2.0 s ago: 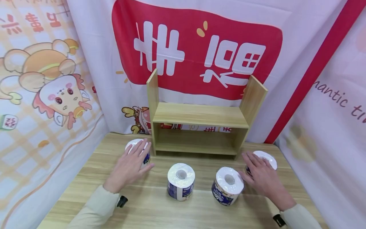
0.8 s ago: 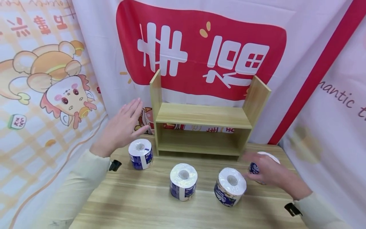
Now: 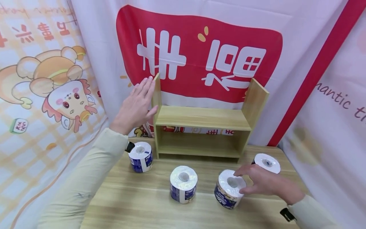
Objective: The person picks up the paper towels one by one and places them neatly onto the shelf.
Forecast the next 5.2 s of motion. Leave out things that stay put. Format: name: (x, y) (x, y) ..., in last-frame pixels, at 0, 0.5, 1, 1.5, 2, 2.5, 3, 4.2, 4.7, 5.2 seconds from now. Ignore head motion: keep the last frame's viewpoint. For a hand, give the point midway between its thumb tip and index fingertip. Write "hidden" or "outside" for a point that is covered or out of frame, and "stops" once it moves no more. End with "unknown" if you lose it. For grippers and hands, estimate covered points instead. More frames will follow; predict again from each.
paper roll in blue wrapper: (230, 190) (230, 190) (230, 190) (230, 190) (229, 189) (229, 189) (229, 188) (229, 189) (227, 187) (226, 181)
right hand: (233, 183) (233, 186) (231, 187) (229, 187) (227, 191) (228, 194) (227, 193) (228, 194) (227, 191) (226, 185)

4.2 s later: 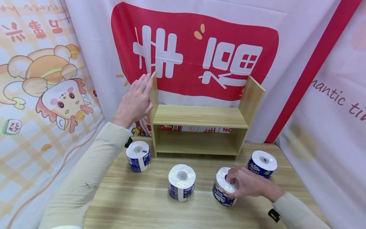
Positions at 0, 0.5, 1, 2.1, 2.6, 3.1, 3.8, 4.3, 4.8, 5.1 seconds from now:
paper roll in blue wrapper: (226, 186) (225, 185) (224, 179) (220, 169) (216, 161) (211, 153) (204, 145) (199, 138) (192, 132) (188, 127)
right hand: (226, 191) (225, 189) (224, 183) (219, 171) (215, 164) (211, 157) (203, 147) (197, 141) (190, 133) (186, 129)

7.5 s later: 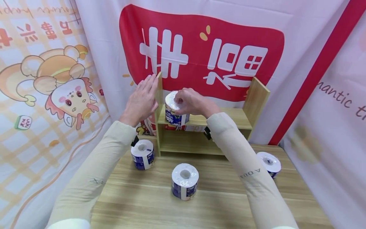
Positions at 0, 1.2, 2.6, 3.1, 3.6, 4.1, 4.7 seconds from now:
right hand: (171, 109) (170, 104) (199, 111) (209, 115) (217, 121) (224, 127) (232, 134)

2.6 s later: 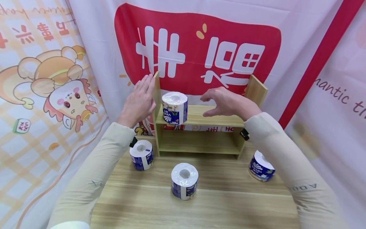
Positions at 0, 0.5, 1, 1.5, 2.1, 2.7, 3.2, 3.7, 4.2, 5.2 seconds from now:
right hand: (199, 110) (209, 114) (217, 120) (224, 125) (233, 132) (241, 141) (247, 148) (253, 156) (259, 161) (261, 165)

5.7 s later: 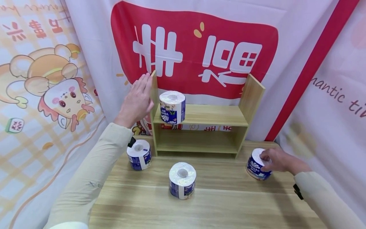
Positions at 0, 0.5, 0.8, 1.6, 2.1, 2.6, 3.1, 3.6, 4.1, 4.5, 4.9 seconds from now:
paper roll in blue wrapper: (260, 165) (260, 165) (260, 164) (260, 164) (261, 165) (261, 163) (263, 162) (258, 162) (256, 162) (254, 160) (248, 160)
right hand: (259, 166) (258, 166) (258, 165) (258, 165) (258, 165) (258, 163) (259, 163) (255, 163) (253, 162) (250, 161) (245, 161)

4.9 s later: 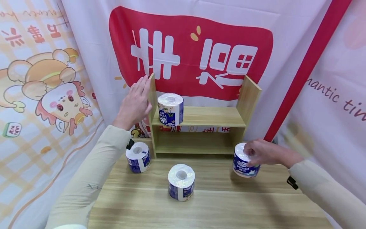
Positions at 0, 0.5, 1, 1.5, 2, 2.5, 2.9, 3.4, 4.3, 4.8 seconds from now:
paper roll in blue wrapper: (246, 160) (237, 158) (233, 152) (235, 143) (232, 132) (233, 119) (235, 112) (235, 109) (230, 111) (230, 111)
right hand: (243, 161) (235, 159) (232, 154) (233, 145) (230, 133) (231, 120) (232, 112) (231, 108) (227, 110) (226, 109)

